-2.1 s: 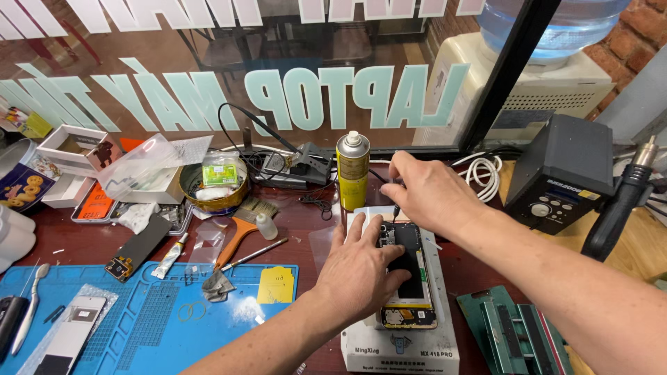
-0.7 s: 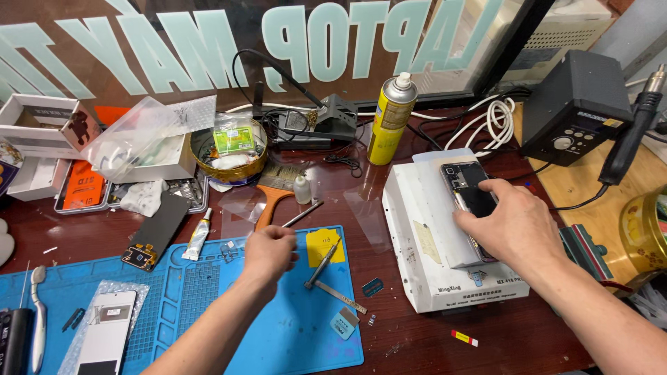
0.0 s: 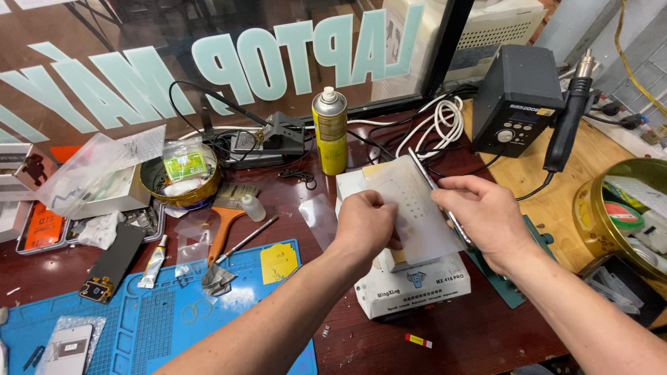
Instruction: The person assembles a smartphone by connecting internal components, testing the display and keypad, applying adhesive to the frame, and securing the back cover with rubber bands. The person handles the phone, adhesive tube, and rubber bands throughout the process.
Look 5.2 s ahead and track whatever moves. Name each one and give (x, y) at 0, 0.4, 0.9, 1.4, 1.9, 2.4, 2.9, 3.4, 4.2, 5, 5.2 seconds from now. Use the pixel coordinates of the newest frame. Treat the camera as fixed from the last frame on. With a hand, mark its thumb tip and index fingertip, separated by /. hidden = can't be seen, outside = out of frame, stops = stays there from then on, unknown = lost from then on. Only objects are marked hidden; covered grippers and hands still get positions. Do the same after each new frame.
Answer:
smartphone without back cover: (438, 198) (453, 170) (385, 154) (346, 168) (345, 176) (351, 174) (359, 184) (354, 175) (342, 164) (331, 171) (334, 173)
translucent white silicone pad: (413, 210) (414, 248) stops
left hand: (399, 203)/(401, 211) (416, 148)/(433, 155) (344, 119)/(394, 129) (281, 113)/(347, 133) (292, 133)/(359, 147) (298, 147)/(357, 151) (313, 148)/(360, 162) (302, 132)/(356, 143) (288, 120)/(342, 135) (283, 129)/(356, 144) (287, 132)/(354, 141)
right hand: (438, 196)/(437, 186) (487, 145)/(441, 148) (425, 203)/(434, 96) (400, 212)/(382, 187) (433, 140)/(421, 120) (418, 105)/(405, 82) (401, 97)/(396, 81) (402, 190)/(369, 181) (384, 202)/(371, 158) (362, 265)/(358, 232) (386, 172)/(393, 125)

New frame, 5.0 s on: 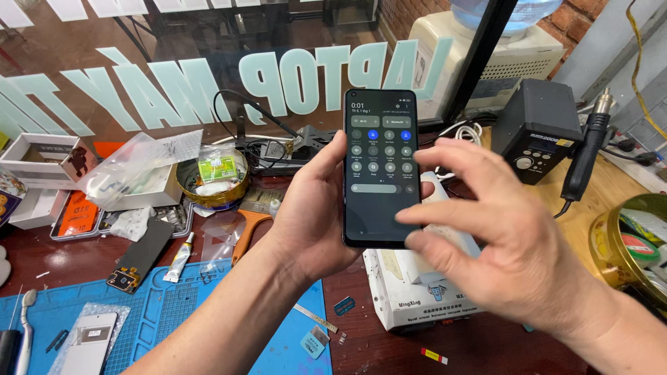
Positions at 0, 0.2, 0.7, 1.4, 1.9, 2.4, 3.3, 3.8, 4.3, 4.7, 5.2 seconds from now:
smartphone without back cover: (381, 169) (383, 172) (376, 168) (385, 175) (392, 177) (391, 176) (408, 182) (426, 181) (421, 185) (431, 186) (446, 197)
left hand: (342, 130)/(406, 146) (343, 134)/(403, 144) (333, 134)/(390, 142) (337, 144)/(394, 157) (349, 147)/(395, 154) (346, 147)/(390, 153) (366, 151)/(405, 155) (380, 147)/(425, 158) (394, 153)/(426, 166) (403, 166)/(439, 175) (427, 178)/(445, 178)
right hand: (414, 247)/(408, 221) (433, 171)/(441, 131) (401, 248)/(390, 220) (431, 196)/(424, 170) (425, 231)/(416, 198) (427, 222)/(431, 173) (451, 203)/(436, 171) (462, 208)/(435, 176) (460, 208)/(455, 163) (443, 213)/(452, 149) (475, 219)/(466, 171)

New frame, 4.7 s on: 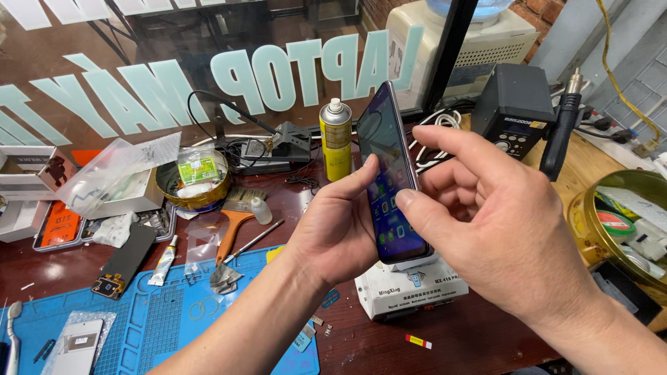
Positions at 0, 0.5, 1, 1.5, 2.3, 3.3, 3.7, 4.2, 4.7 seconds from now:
smartphone without back cover: (394, 174) (412, 185) (429, 177) (409, 201) (398, 209) stops
black SIM tray: hidden hidden hidden (216, 267) hidden (242, 271) (258, 272) (251, 223) (292, 178)
left hand: (369, 155)/(406, 162) (397, 166)/(416, 165) (416, 160)/(428, 158) (312, 230)/(305, 224) (187, 280)/(179, 277) (179, 271)/(180, 265) (187, 269)/(187, 265) (185, 254)/(191, 249) (282, 179)/(285, 173)
right hand: (404, 200)/(412, 135) (445, 204)/(435, 157) (462, 197)/(453, 151) (435, 212)/(427, 185) (418, 219)/(425, 198) (251, 270)/(254, 270) (267, 271)/(267, 270) (263, 225)/(264, 225) (306, 176)/(306, 180)

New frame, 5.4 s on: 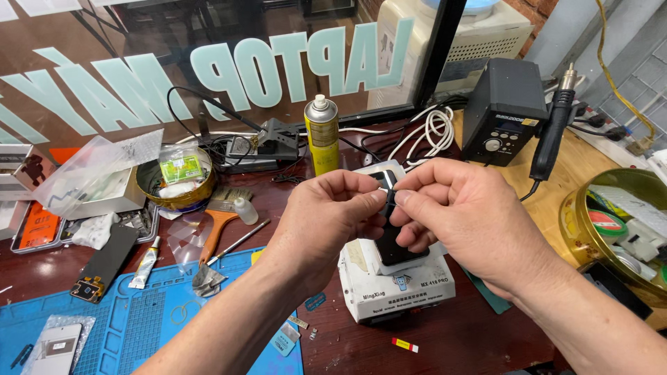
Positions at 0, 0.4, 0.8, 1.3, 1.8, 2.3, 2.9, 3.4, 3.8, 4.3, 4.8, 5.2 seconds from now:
smartphone without back cover: (391, 229) (391, 229) (392, 215) (394, 212) (397, 207) (402, 199) (406, 201) (403, 200) (403, 197) (401, 198) stops
black SIM tray: (390, 198) (415, 212) (425, 210) (425, 207) (428, 200) (434, 195) (441, 162) (427, 167) (421, 163) (422, 165) (422, 171) hidden
small white SIM card: (382, 193) (409, 215) (416, 214) (415, 211) (420, 204) (426, 199) (435, 169) hidden hidden hidden hidden hidden
left hand: (383, 192)/(379, 194) (407, 218)/(407, 221) (379, 213)/(362, 215) (386, 212)/(375, 227) (393, 206)/(377, 219) (397, 197)/(379, 194) (389, 208)/(389, 198) (387, 203)/(387, 191) (387, 202)/(390, 185) (385, 202)/(380, 177) (385, 201)/(385, 189) (384, 204)/(383, 189)
right hand: (402, 193)/(395, 199) (416, 217)/(410, 203) (419, 211)/(429, 193) (423, 207)/(430, 193) (429, 201)/(430, 188) (437, 194)/(438, 180) (444, 167)/(450, 151) (430, 168)/(423, 158) (425, 163)/(418, 155) (427, 168)/(420, 153) (432, 179)/(424, 162) (428, 173)/(418, 160)

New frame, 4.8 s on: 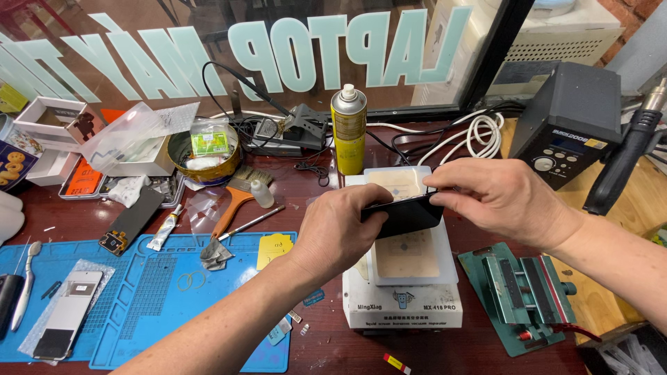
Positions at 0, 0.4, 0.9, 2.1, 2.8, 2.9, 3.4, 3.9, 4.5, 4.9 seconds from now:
smartphone without back cover: (400, 216) (400, 212) (332, 186) (282, 204) (284, 200) (284, 199) (280, 201) (275, 196) stops
left hand: (382, 216)/(386, 202) (380, 219)/(383, 201) (350, 132)/(368, 155) (301, 173)/(339, 146) (318, 180)/(314, 124) (319, 179)/(310, 121) (314, 182)/(306, 123) (307, 176)/(301, 119) (306, 178)/(297, 121) (304, 181)/(298, 123)
right hand: (441, 201)/(434, 180) (439, 193)/(431, 176) (395, 136)/(392, 111) (351, 187)/(350, 199) (362, 187)/(357, 199) (364, 190)/(357, 197) (362, 190)/(353, 194) (354, 194)/(348, 188) (353, 193)/(343, 192) (347, 189)/(338, 191)

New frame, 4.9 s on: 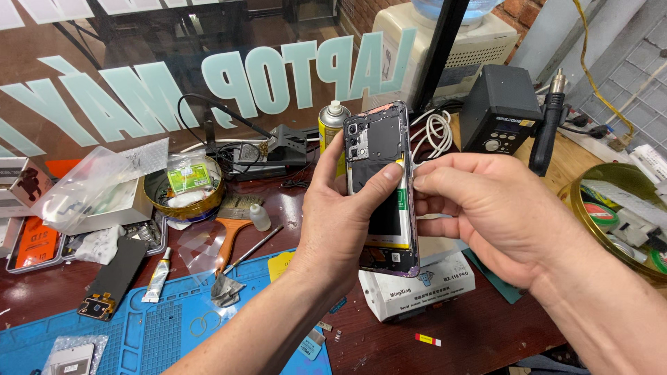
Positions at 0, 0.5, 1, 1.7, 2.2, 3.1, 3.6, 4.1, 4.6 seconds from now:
smartphone without back cover: (381, 189) (379, 183) (385, 199) (296, 212) (346, 230) (417, 216) (406, 221) (406, 221) hidden
left hand: (397, 172)/(350, 131) (403, 173)/(344, 112) (393, 175)/(381, 146) (268, 170)/(318, 198) (324, 218)/(318, 205) (375, 227)/(368, 220) (304, 262)/(304, 264) (149, 295)/(146, 293) (91, 374)/(99, 369)
right hand: (424, 175)/(410, 180) (418, 183)/(422, 197) (427, 169)/(426, 177) (386, 227)/(373, 228) (353, 240)/(346, 236) (460, 203)/(454, 201) (402, 188)/(389, 187) (215, 326)/(215, 320) (114, 349)/(121, 345)

